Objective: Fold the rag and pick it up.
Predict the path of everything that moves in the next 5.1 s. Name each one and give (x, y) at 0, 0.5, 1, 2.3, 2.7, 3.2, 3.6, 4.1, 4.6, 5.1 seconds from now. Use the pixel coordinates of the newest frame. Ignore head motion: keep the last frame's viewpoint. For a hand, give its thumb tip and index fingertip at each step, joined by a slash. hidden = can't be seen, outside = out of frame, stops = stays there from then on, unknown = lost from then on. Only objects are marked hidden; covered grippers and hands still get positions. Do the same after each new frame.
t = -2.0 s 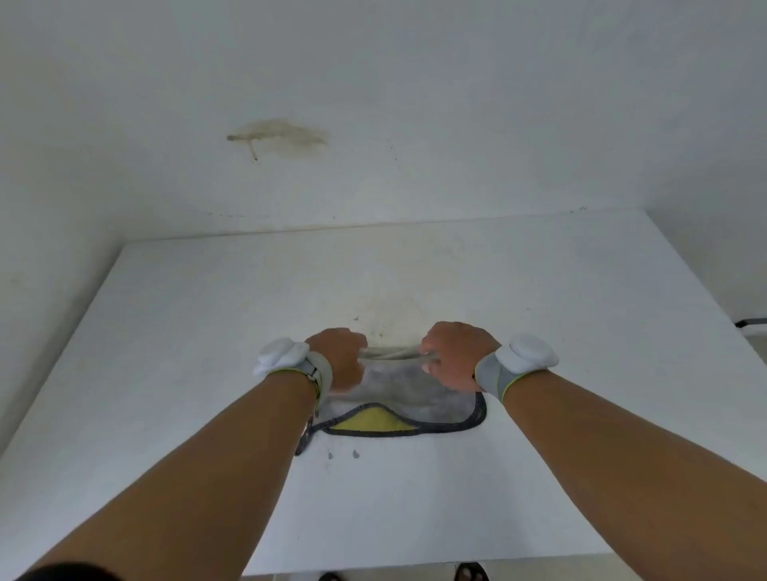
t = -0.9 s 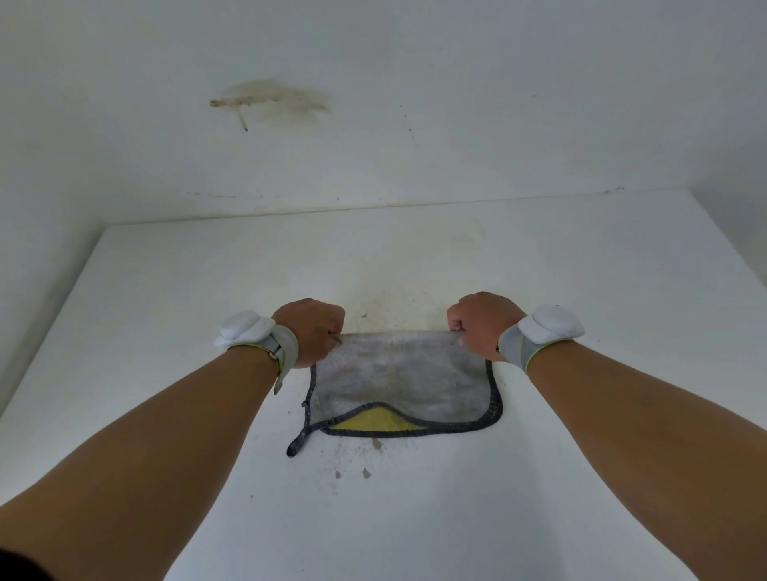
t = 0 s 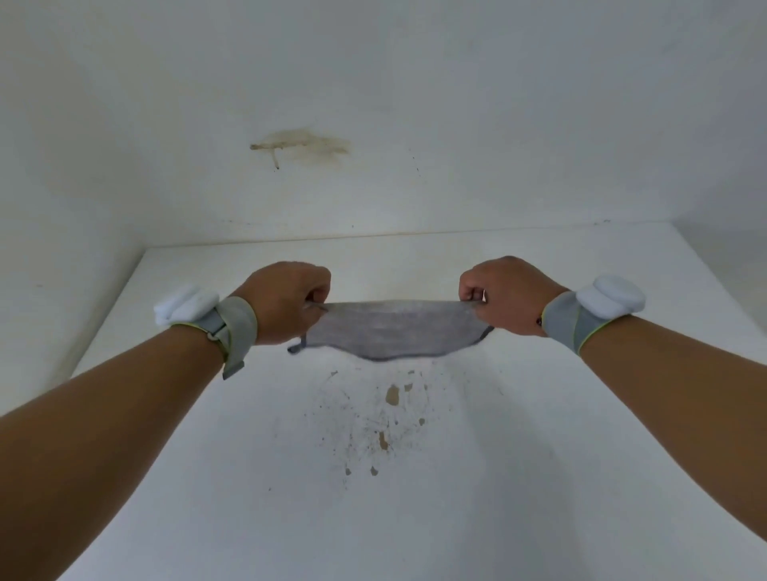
gray and yellow rag with black trim: (395, 328) (393, 376) (396, 386) (427, 398) (411, 372) (395, 400) (409, 396) (409, 398) (397, 399) (390, 397)
left hand: (318, 304)/(314, 302) (307, 347)/(300, 345) (327, 356)/(322, 358) (390, 392)/(394, 368) (345, 360)/(350, 358) (374, 454)/(372, 424) (405, 440)/(410, 391) (403, 439)/(402, 392) (390, 455)/(397, 403) (386, 441)/(388, 394)
right hand: (478, 302)/(466, 302) (480, 326)/(471, 324) (457, 341)/(462, 341) (466, 375)/(453, 356) (471, 350)/(461, 350) (460, 397)/(464, 377) (452, 384)/(467, 373) (455, 396)/(463, 381) (460, 381)/(463, 363) (414, 375)/(419, 361)

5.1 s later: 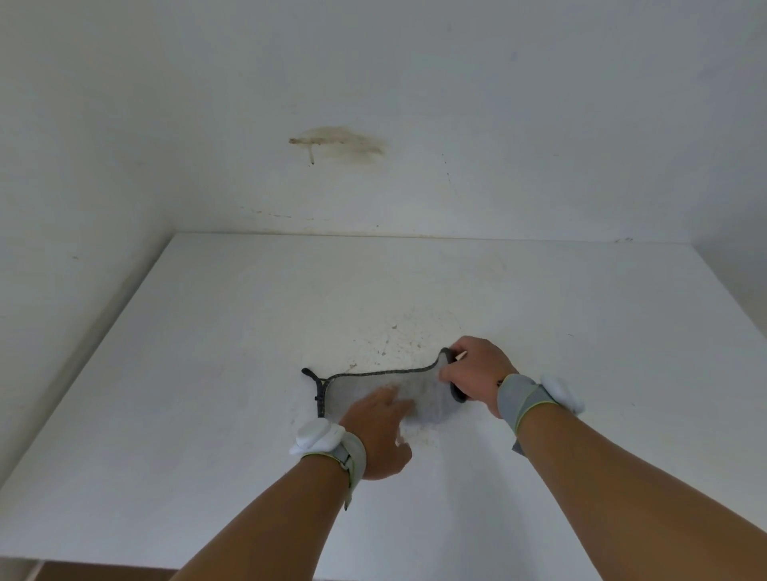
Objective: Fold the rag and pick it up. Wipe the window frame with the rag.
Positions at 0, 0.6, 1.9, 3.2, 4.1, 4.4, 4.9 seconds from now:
gray and yellow rag with black trim: (411, 392) (339, 410) (360, 395) outside outside hidden hidden
left hand: (405, 434)/(408, 389) (323, 393)/(333, 379) (364, 385)/(359, 326) unknown
right hand: (438, 372)/(443, 359) (331, 378)/(339, 356) (386, 371)/(372, 365) unknown

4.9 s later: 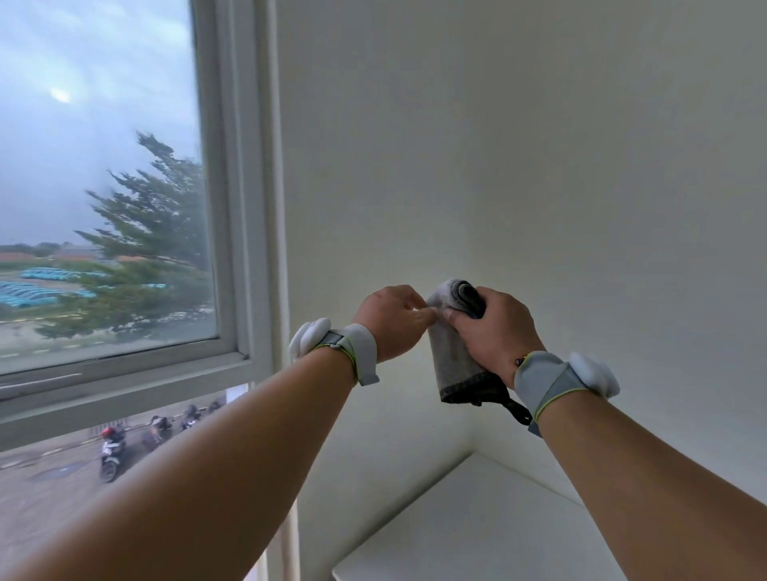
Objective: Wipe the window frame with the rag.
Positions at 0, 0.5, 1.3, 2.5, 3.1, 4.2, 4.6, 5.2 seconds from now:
gray and yellow rag with black trim: (453, 349) (327, 347) (252, 347) (126, 375) (109, 367) (124, 365) (168, 358) (243, 363)
hinged glass window sash: (105, 180) (105, 180) (105, 180) (105, 180) outside outside outside outside
white window lever handle: (34, 383) (34, 383) hidden (37, 381) outside outside outside outside
left hand: (433, 310)/(427, 309) (298, 319)/(292, 315) (194, 326)/(181, 321) (56, 381)/(61, 375) outside (16, 306)/(21, 331) (68, 301)/(46, 311) (200, 303)/(196, 314)
right hand: (448, 305)/(458, 310) (317, 305)/(331, 309) (248, 310)/(258, 313) (111, 335)/(124, 336) (94, 331)/(105, 332) (106, 325)/(118, 327) (154, 325)/(156, 327) (229, 331)/(236, 332)

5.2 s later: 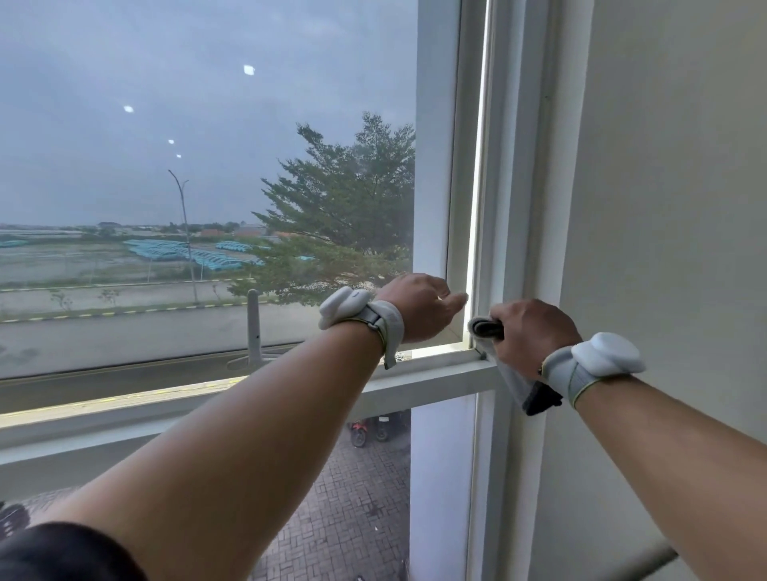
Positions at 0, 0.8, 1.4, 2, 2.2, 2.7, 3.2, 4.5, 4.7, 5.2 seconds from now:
gray and yellow rag with black trim: (511, 374) (500, 382) (480, 405) (416, 423) (381, 433) (305, 456) (144, 500) outside outside outside
left hand: (466, 290)/(447, 302) (446, 309)/(425, 334) (420, 314)/(400, 334) (382, 312)/(365, 332) (363, 315)/(350, 334) (295, 330)/(281, 357) (149, 333)/(158, 357) outside outside outside
right hand: (489, 328)/(499, 331) (494, 348)/(487, 346) (465, 355)/(471, 353) (399, 362)/(407, 358) (364, 368)/(374, 361) (281, 382)/(296, 375) (119, 409)/(143, 403) outside outside outside

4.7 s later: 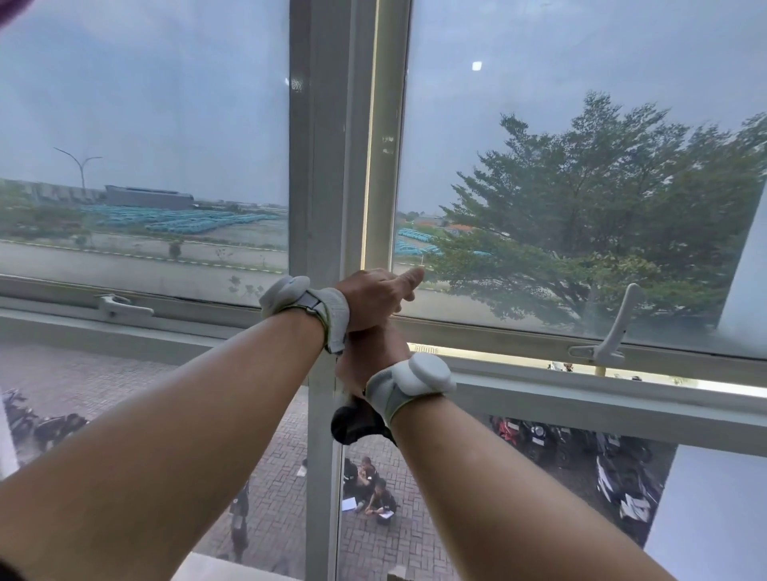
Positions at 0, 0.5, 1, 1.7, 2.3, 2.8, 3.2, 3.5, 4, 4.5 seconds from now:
gray and yellow rag with black trim: (354, 417) (371, 360) (364, 390) (374, 406) (504, 424) (673, 452) outside outside outside outside
left hand: (424, 267)/(417, 303) (411, 245)/(396, 287) (427, 257)/(414, 283) (455, 278)/(437, 298) (558, 292)/(534, 312) (750, 345)/(659, 361) outside outside outside outside
right hand: (349, 340)/(351, 332) (391, 315)/(392, 278) (359, 343)/(356, 327) (380, 336)/(378, 333) (505, 371)/(496, 368) (674, 389)/(654, 383) outside outside outside outside

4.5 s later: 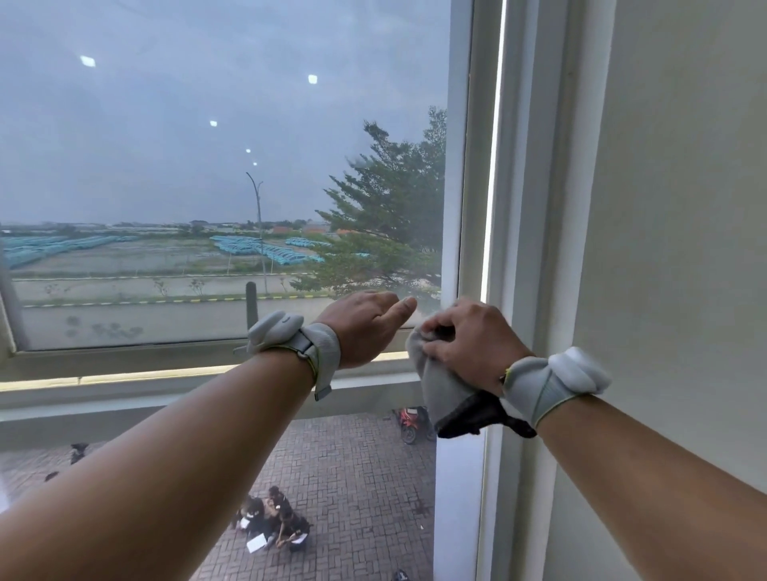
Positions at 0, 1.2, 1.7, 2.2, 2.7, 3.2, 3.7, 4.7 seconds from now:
gray and yellow rag with black trim: (446, 387) outside (66, 459) (216, 447) (419, 415) (507, 418) (510, 371) (392, 439)
left hand: (416, 297)/(394, 322) (19, 308)/(8, 339) (96, 325)/(100, 350) (251, 316)/(250, 336) (385, 316)/(365, 330) (432, 320)/(413, 337) (420, 313)/(402, 333) (339, 326)/(330, 344)
right hand: (423, 342)/(418, 329) outside unknown

